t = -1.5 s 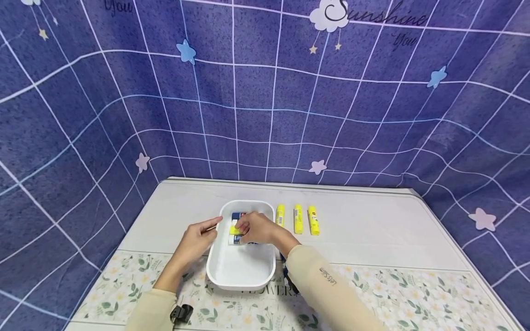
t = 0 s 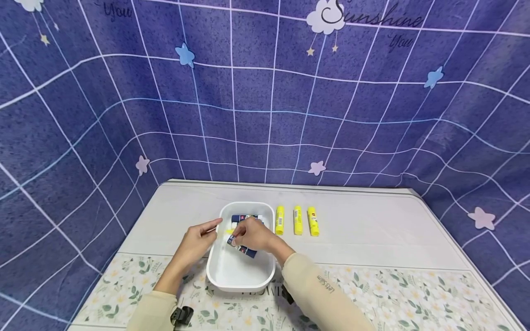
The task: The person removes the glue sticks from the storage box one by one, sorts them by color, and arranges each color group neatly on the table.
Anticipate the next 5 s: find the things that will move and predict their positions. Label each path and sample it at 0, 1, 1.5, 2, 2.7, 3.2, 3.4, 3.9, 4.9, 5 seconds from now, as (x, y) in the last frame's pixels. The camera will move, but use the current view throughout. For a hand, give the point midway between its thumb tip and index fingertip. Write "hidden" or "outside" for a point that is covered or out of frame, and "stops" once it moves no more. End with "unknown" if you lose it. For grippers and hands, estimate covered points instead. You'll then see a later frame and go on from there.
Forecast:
blue glue stick: (243, 247) (267, 215) (282, 211) (297, 222) (306, 250) (306, 261) (306, 261) (307, 262) (298, 259) (298, 259)
right hand: (227, 242) (260, 206) (276, 202) (293, 213) (304, 242) (302, 252) (302, 252) (301, 253) (279, 208) (274, 207)

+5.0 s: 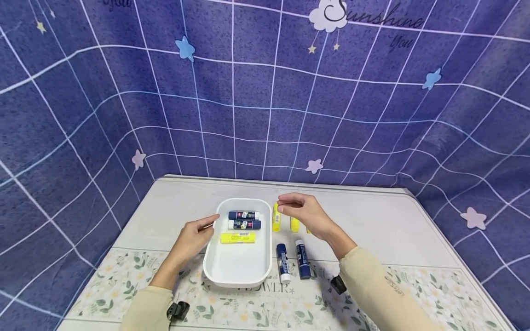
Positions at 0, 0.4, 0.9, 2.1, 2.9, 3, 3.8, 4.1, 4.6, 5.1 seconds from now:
yellow glue stick: (238, 237) (238, 237) (238, 237) (238, 239) (234, 241) (234, 241) (240, 220) (254, 210) (282, 201) (315, 203)
right hand: (272, 204) (255, 208) (233, 217) (226, 232) (225, 240) (225, 240) (231, 217) (245, 206) (275, 195) (308, 197)

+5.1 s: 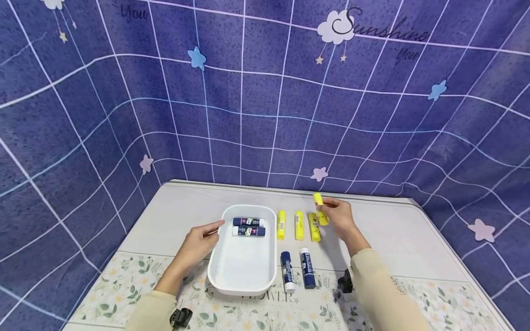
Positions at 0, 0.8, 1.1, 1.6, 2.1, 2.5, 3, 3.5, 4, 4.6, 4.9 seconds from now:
yellow glue stick: (321, 210) (329, 226) (329, 228) stops
right hand: (313, 204) (324, 221) (323, 221) (323, 222) (324, 209) (293, 196) (257, 201) (243, 212) (239, 219) (236, 225) (236, 228)

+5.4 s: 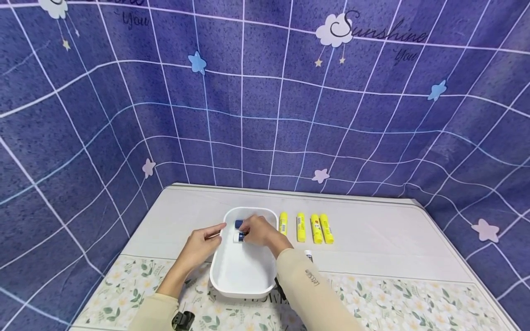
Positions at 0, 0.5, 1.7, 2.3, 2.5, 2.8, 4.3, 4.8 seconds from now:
blue glue stick: (242, 236) (241, 238) (259, 215) (292, 215) (307, 220) (322, 232) (330, 268) (329, 271)
right hand: (237, 236) (236, 237) (248, 206) (284, 205) (300, 210) (313, 221) (323, 258) (322, 261)

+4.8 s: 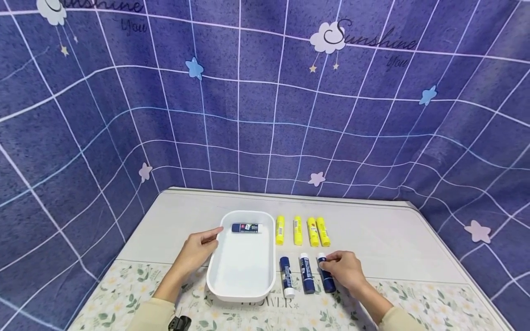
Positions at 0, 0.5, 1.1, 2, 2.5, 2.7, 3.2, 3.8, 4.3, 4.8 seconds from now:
right hand: (318, 263) (318, 262) (311, 223) (255, 207) (239, 216) (237, 218) (237, 222) (238, 232) (235, 231) (240, 220)

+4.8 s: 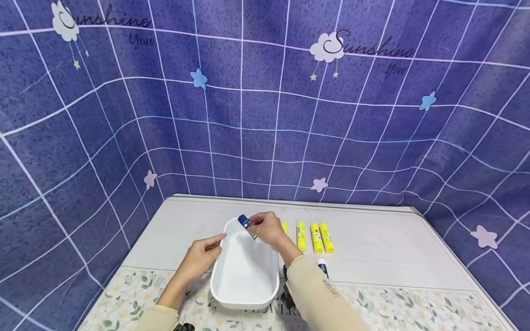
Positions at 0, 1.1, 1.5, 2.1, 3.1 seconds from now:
blue glue stick: (250, 228) (303, 227) (326, 234) (344, 254) (345, 279)
right hand: (243, 226) (296, 222) (319, 230) (338, 249) (339, 273)

